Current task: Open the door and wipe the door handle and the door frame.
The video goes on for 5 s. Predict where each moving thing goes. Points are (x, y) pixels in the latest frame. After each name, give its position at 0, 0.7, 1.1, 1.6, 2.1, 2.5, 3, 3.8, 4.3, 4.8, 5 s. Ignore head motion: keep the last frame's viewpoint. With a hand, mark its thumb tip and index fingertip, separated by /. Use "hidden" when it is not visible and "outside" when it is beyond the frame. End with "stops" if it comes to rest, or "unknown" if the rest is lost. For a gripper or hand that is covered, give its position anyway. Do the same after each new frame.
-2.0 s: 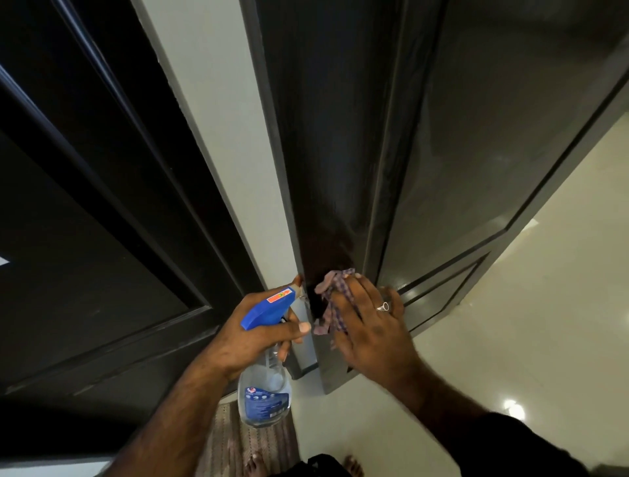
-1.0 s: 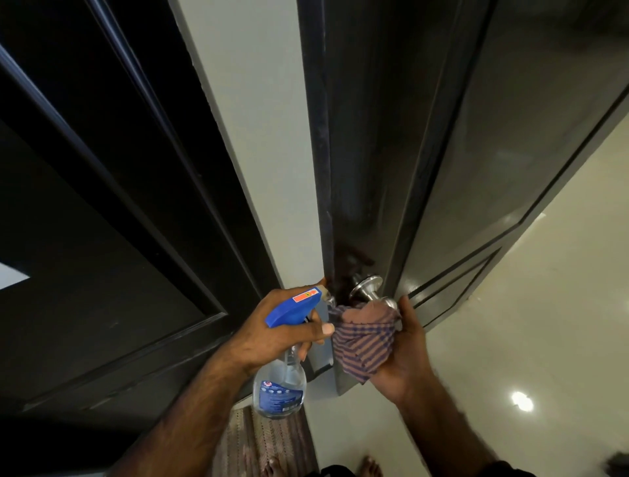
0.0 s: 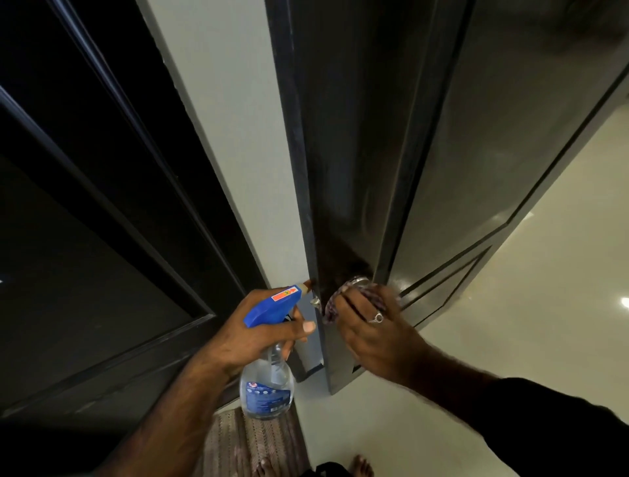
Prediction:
clear spray bottle with blue trigger head: (267, 362) (281, 375) (283, 373) (282, 372) (287, 373) (286, 380) (264, 384) (180, 387) (195, 383) (204, 386) (208, 406)
pink and purple checked cloth: (354, 293) (349, 334) (345, 342) (346, 355) (348, 295) (357, 334) (355, 288) (344, 347) (339, 366) (344, 352) (363, 373)
dark panelled door with silver knob: (428, 172) (405, 167) (405, 163) (404, 170) (407, 165) (408, 168) (440, 168) (468, 172) (473, 167) (481, 166) (489, 171)
left hand: (313, 321)/(297, 332) (328, 324)/(307, 336) (327, 323)/(310, 331) (324, 324)/(308, 332) (328, 323)/(310, 331) (328, 331)/(310, 336) (310, 343)/(308, 318) (230, 362)/(252, 299) (248, 356)/(266, 297) (257, 363)/(277, 310) (270, 386)/(287, 344)
right hand: (354, 339)/(341, 315) (377, 284)/(370, 284) (377, 296)/(340, 308) (367, 302)/(346, 307) (343, 319)/(341, 297) (366, 297)/(367, 295) (338, 307)/(347, 293) (383, 305)/(349, 306) (344, 298)/(369, 275) (357, 307)/(364, 307) (382, 327)/(387, 325)

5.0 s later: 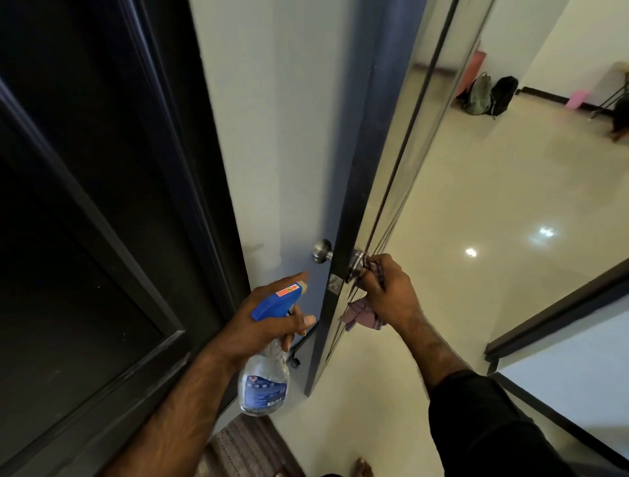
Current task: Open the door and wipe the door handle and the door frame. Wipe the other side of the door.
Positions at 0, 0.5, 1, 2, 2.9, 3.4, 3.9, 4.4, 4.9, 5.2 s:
clear spray bottle with blue trigger head: (266, 360) (390, 417) (506, 453) (454, 320) (458, 204) (490, 129) (508, 63) (530, 41) outside outside
pink and purple checked cloth: (362, 310) (453, 335) (552, 362) (510, 296) (513, 189) (548, 109) outside outside outside outside
dark panelled door with silver knob: (388, 157) (418, 168) (472, 179) (596, 161) stops
left hand: (319, 320)/(315, 291) (437, 369)/(418, 314) (571, 412)/(535, 345) (495, 290)/(484, 276) (486, 181)/(479, 184) (525, 89)/(506, 104) (559, 7)/(545, 22) outside outside outside
right hand: (366, 270)/(369, 268) (459, 296)/(456, 287) (579, 329)/(579, 323) (536, 282)/(529, 277) (518, 190)/(524, 178) (565, 78)/(577, 68) outside outside outside outside

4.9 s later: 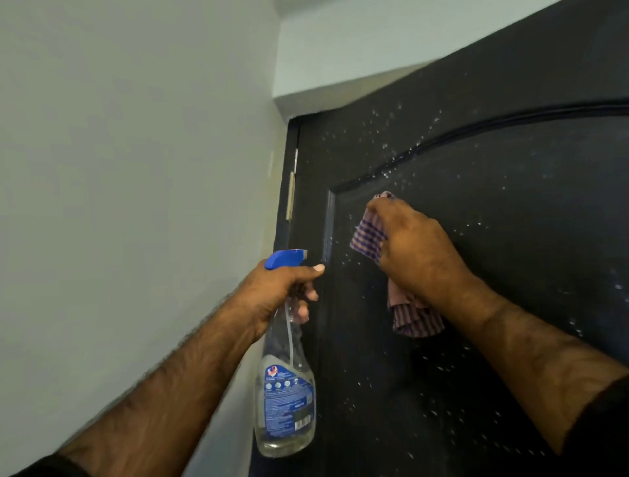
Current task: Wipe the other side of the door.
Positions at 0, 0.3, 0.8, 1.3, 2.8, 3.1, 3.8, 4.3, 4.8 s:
clear spray bottle with blue trigger head: (285, 364) (285, 302) (290, 257) (286, 248) (286, 243) (284, 244) (293, 237) (309, 217) (345, 221)
pink and purple checked cloth: (388, 261) (377, 216) (366, 173) (335, 166) (314, 148) (309, 143) (343, 125) (360, 128) (394, 121)
left hand: (321, 267)/(314, 283) (318, 215)/(311, 225) (316, 197)/(309, 200) (301, 188)/(301, 190) (295, 187)/(296, 186) (298, 186)/(297, 186) (307, 173)/(306, 180) (326, 149)/(321, 156) (367, 150)/(358, 158)
right hand: (382, 244)/(369, 205) (364, 183)/(362, 144) (354, 147)/(352, 120) (326, 154)/(328, 132) (307, 164)/(304, 155) (308, 162)/(304, 147) (340, 153)/(341, 124) (363, 160)/(362, 134) (398, 159)/(401, 135)

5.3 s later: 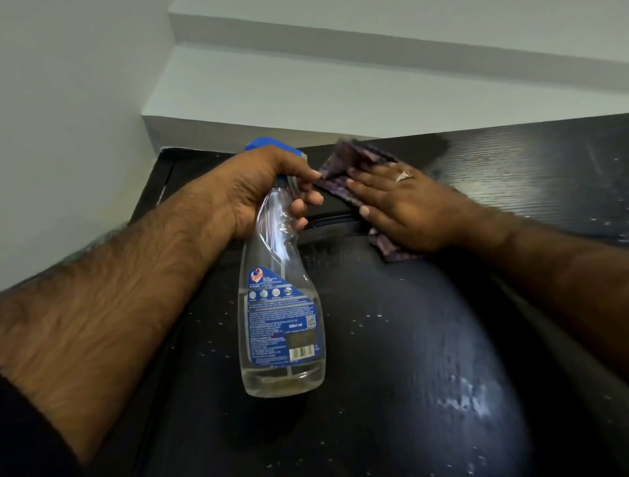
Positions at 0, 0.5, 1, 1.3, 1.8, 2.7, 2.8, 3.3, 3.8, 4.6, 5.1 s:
clear spray bottle with blue trigger head: (279, 278) (380, 289) (398, 301) (387, 306) (412, 298) (491, 343) (489, 343) (506, 362) (526, 369) (524, 392) (480, 395)
pink and purple checked cloth: (356, 177) (502, 201) (530, 199) (488, 197) (441, 191) (541, 232) (562, 209) (552, 239) (541, 270) (533, 304) (492, 304)
dark panelled door with silver knob: (374, 364) (430, 379) (418, 385) (405, 376) (419, 375) (335, 432) stops
left hand: (321, 184)/(314, 189) (419, 194)/(412, 199) (436, 217)/(431, 220) (421, 228)/(420, 231) (451, 225)/(451, 229) (543, 239)/(527, 255) (539, 238)/(525, 254) (552, 255)/(540, 270) (565, 260)/(557, 274) (560, 292)/(544, 298) (508, 294)/(505, 301)
right hand: (375, 203)/(371, 182) (502, 208)/(490, 182) (486, 219)/(493, 194) (471, 207)/(474, 188) (456, 212)/(448, 188) (540, 247)/(522, 217) (535, 240)/(525, 209) (551, 261)/(536, 228) (561, 288)/(548, 251) (560, 326)/(545, 284) (501, 324)/(484, 294)

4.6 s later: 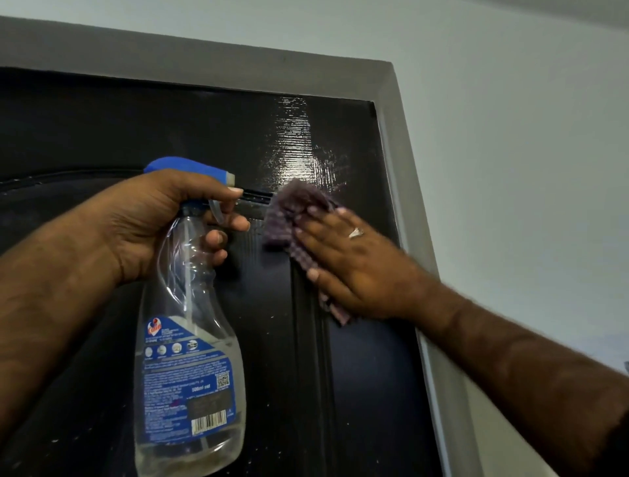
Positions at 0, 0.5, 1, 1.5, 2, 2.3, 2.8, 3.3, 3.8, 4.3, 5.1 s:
clear spray bottle with blue trigger head: (189, 325) (137, 337) (8, 354) outside outside outside outside outside outside outside outside
pink and purple checked cloth: (297, 226) (249, 232) (198, 223) (116, 220) outside outside outside outside outside outside outside
left hand: (243, 199)/(247, 211) (197, 210)/(203, 220) (89, 212)/(95, 221) outside outside outside outside outside outside outside outside
right hand: (318, 247)/(313, 204) (252, 252)/(248, 221) (199, 239)/(201, 203) (117, 249)/(130, 211) (24, 271)/(47, 223) outside outside outside outside outside outside

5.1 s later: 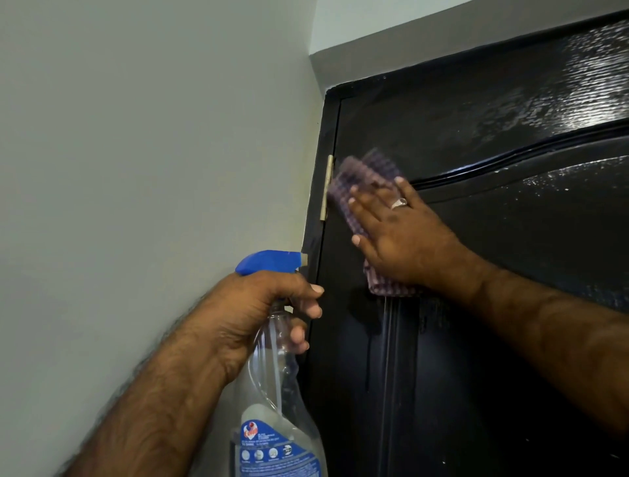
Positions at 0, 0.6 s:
clear spray bottle with blue trigger head: (276, 403) (364, 372)
pink and purple checked cloth: (364, 192) (488, 215)
left hand: (319, 295)/(313, 298) (401, 265)/(399, 269)
right hand: (352, 240)/(350, 200) (486, 206)/(480, 180)

